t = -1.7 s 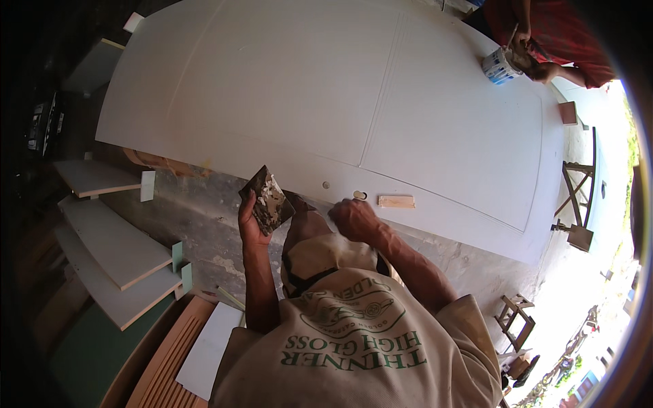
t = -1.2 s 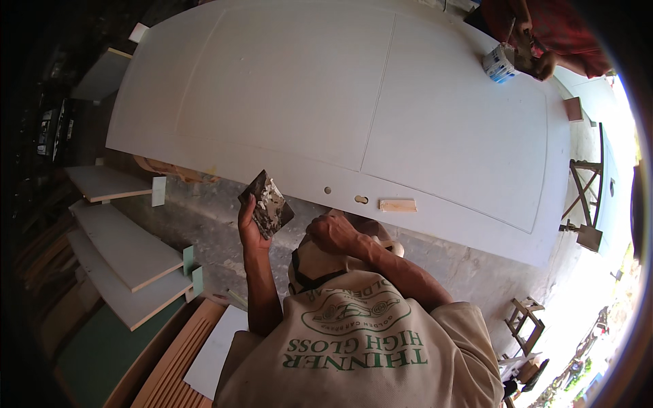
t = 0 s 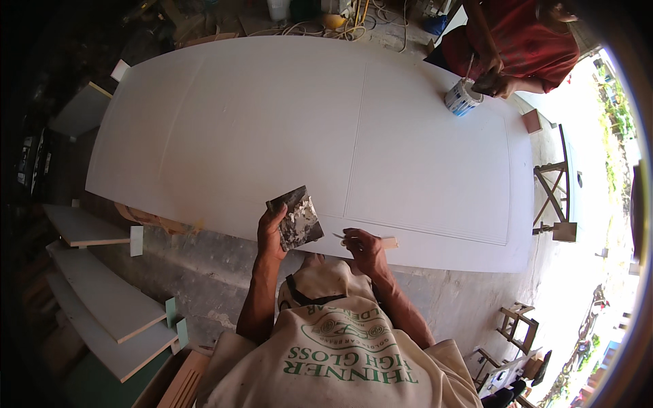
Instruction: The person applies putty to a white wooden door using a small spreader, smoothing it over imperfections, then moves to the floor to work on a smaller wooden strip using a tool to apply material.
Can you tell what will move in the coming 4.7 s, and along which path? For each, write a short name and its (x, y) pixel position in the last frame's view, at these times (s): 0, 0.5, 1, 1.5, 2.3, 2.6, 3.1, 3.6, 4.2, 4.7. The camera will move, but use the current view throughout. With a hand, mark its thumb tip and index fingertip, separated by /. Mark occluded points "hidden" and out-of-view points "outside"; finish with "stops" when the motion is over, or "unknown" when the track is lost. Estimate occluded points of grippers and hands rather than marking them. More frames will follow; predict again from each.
putty-covered square metal plate: (297, 218) (314, 234) (314, 246) (371, 232) (362, 218) (357, 215) (349, 215) (298, 208) (283, 219) (284, 220)
small putty spreader: (340, 237) (372, 235) (370, 235) (449, 205) (396, 218) (378, 212) (360, 209) (376, 221) (360, 222) (366, 230)
small flat wooden strip: (387, 243) (411, 228) (432, 216) (448, 205) stops
left hand: (284, 204)/(289, 196) (302, 224)/(306, 215) (302, 237)/(304, 226) (363, 218)/(363, 212) (360, 200)/(366, 198) (353, 198)/(361, 196) (348, 199)/(354, 196) (286, 194)/(291, 187) (271, 207)/(275, 200) (273, 207)/(277, 199)
right hand: (349, 241)/(347, 236) (375, 247)/(375, 231) (379, 233)/(380, 226) (448, 209)/(452, 207) (403, 233)/(398, 218) (392, 228)/(382, 215) (377, 226)/(367, 212) (382, 222)/(381, 220) (363, 236)/(358, 222) (370, 241)/(367, 228)

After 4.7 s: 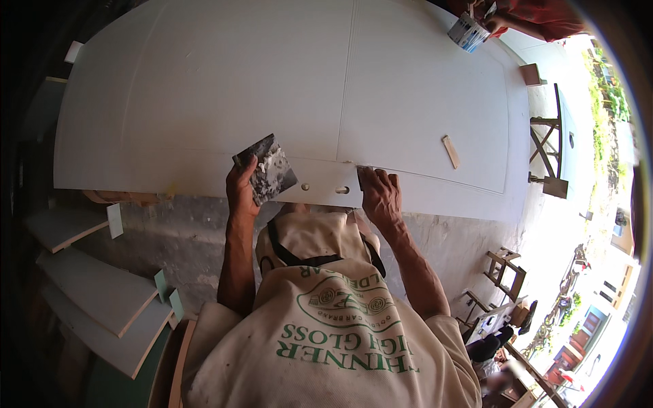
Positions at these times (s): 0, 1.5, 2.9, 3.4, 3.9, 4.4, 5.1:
putty-covered square metal plate: (267, 170) (279, 163) (274, 170) (338, 164) (334, 156) (306, 160) (304, 162)
small putty spreader: (362, 175) (371, 171) (380, 169) (364, 170) (384, 183) (392, 183) (406, 175)
left hand: (254, 157)/(258, 148) (265, 147)/(271, 140) (261, 154)/(266, 147) (335, 146)/(342, 145) (327, 137)/(331, 141) (295, 142)/(299, 140) (294, 145)/(298, 143)
right hand: (366, 187)/(363, 173) (371, 177)/(371, 171) (384, 182)/(382, 169) (370, 191)/(368, 168) (390, 192)/(387, 180) (396, 190)/(395, 177) (401, 192)/(404, 176)

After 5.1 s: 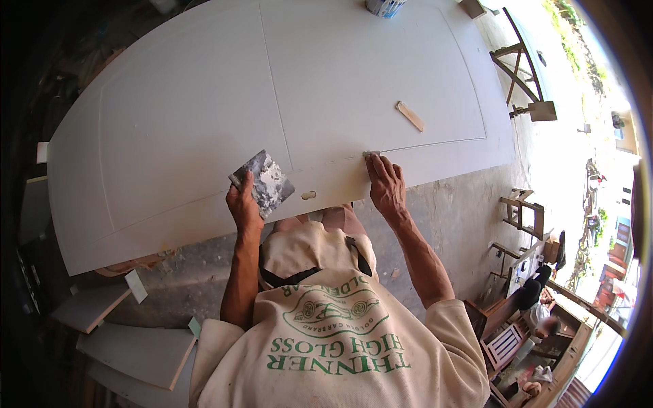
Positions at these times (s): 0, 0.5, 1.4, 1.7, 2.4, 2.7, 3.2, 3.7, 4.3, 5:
putty-covered square metal plate: (264, 184) (263, 185) (258, 186) (259, 183) (337, 162) (351, 162) (305, 165) (298, 159) (299, 163) (302, 164)
small putty spreader: (371, 157) (375, 167) (396, 152) (396, 152) (351, 154) (381, 171) (400, 154) (413, 150) (401, 161) (417, 148)
left hand: (248, 172)/(253, 168) (245, 172)/(250, 167) (241, 174)/(246, 170) (243, 172)/(247, 166) (333, 148)/(337, 156) (341, 148)/(344, 154) (287, 152)/(292, 151) (280, 148)/(284, 144) (281, 151)/(285, 148) (282, 153)/(285, 150)
right hand: (373, 175)/(370, 159) (379, 174)/(374, 165) (403, 165)/(397, 150) (403, 160)/(396, 148) (361, 171)/(353, 155) (393, 181)/(385, 170) (407, 166)/(404, 152) (417, 161)/(412, 149) (408, 167)/(404, 158) (422, 156)/(418, 147)

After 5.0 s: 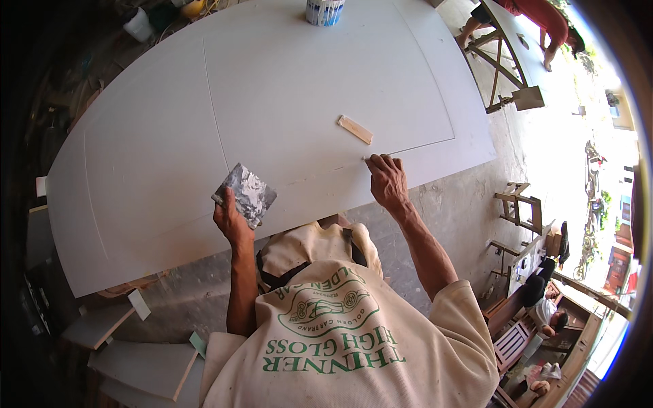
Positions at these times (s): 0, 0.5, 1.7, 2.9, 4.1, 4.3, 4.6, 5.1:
putty-covered square metal plate: (246, 195) (245, 200) (246, 250) (299, 287) (320, 267) (321, 268) (319, 276) (321, 291)
small flat wooden strip: (355, 130) (355, 130) (336, 133) (242, 205) (353, 168) (374, 160) (363, 162) (248, 199)
left hand: (225, 188)/(231, 183) (225, 192)/(229, 187) (227, 252)/(228, 237) (287, 299)/(281, 286) (304, 276)/(299, 263) (306, 278)/(299, 264) (307, 287)/(300, 274) (310, 304)/(302, 291)
right hand: (375, 169)/(369, 160) (386, 170)/(382, 158) (344, 138)/(344, 132) (251, 195)/(255, 190) (364, 158)/(365, 158) (383, 153)/(381, 152) (371, 152)/(373, 151) (256, 187)/(259, 183)

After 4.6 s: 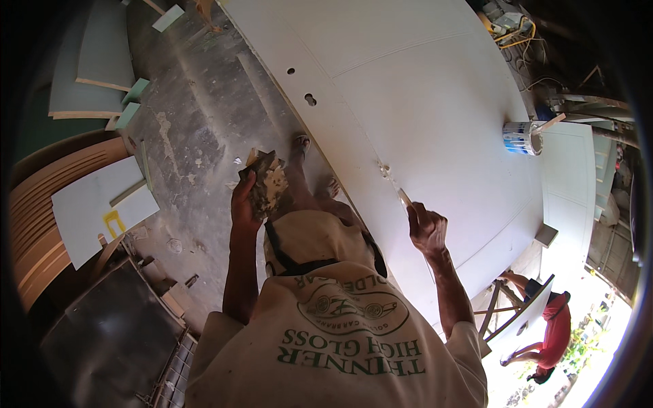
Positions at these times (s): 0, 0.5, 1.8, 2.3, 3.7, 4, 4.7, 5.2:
putty-covered square metal plate: (265, 185) (246, 191) (273, 181) (269, 181) (267, 185) (273, 185) (278, 185) (283, 180)
small flat wooden strip: (405, 199) (345, 90) (401, 201) (384, 156) (382, 157) (398, 190) (421, 247) (416, 249)
left hand: (250, 173)/(261, 163) (230, 183)/(240, 171) (258, 168)/(269, 158) (253, 169)/(265, 160) (251, 174)/(262, 166) (258, 173)/(269, 164) (266, 172)/(277, 162) (274, 166)/(283, 160)
right hand: (411, 205)/(413, 207) (351, 98)/(355, 99) (407, 213)/(410, 206) (392, 164)/(395, 167) (387, 166)/(391, 165) (405, 202)/(408, 197) (424, 253)/(427, 250) (417, 257)/(420, 254)

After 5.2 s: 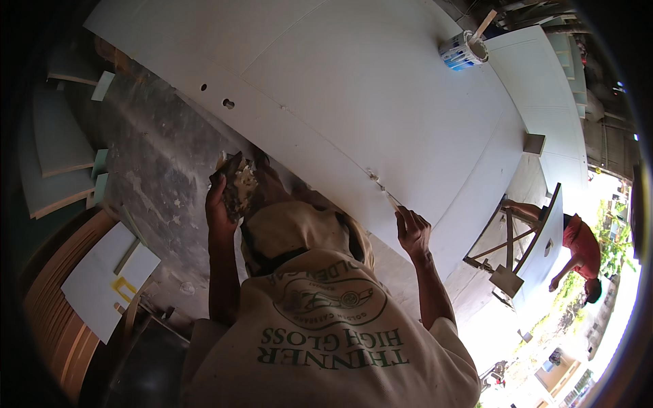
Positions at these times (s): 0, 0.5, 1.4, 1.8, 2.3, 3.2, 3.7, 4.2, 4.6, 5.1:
putty-covered square metal plate: (236, 186) (245, 189) (283, 168) (222, 133) (165, 90) (170, 81) (214, 99) (236, 134) (255, 116) (257, 103)
small putty spreader: hidden hidden (369, 190) (373, 180) (266, 97) (214, 97) (379, 190) (372, 178) (386, 191) (392, 204)
small flat wooden strip: (395, 203) (399, 195) (419, 197) stops
left hand: (222, 176)/(229, 168) (231, 179)/(239, 167) (279, 146)/(295, 138) (219, 111)/(235, 108) (163, 71)/(176, 68) (167, 61)/(186, 58) (214, 77)/(233, 76) (236, 110)/(251, 108) (256, 94)/(271, 95) (264, 80)/(277, 83)
right hand: (399, 212)/(401, 207) (405, 201)/(406, 198) (371, 195)/(372, 193) (370, 182)/(370, 182) (257, 104)/(259, 100) (215, 107)/(217, 101) (369, 202)/(378, 189) (366, 193)/(371, 186) (374, 206)/(383, 193) (384, 219)/(392, 204)

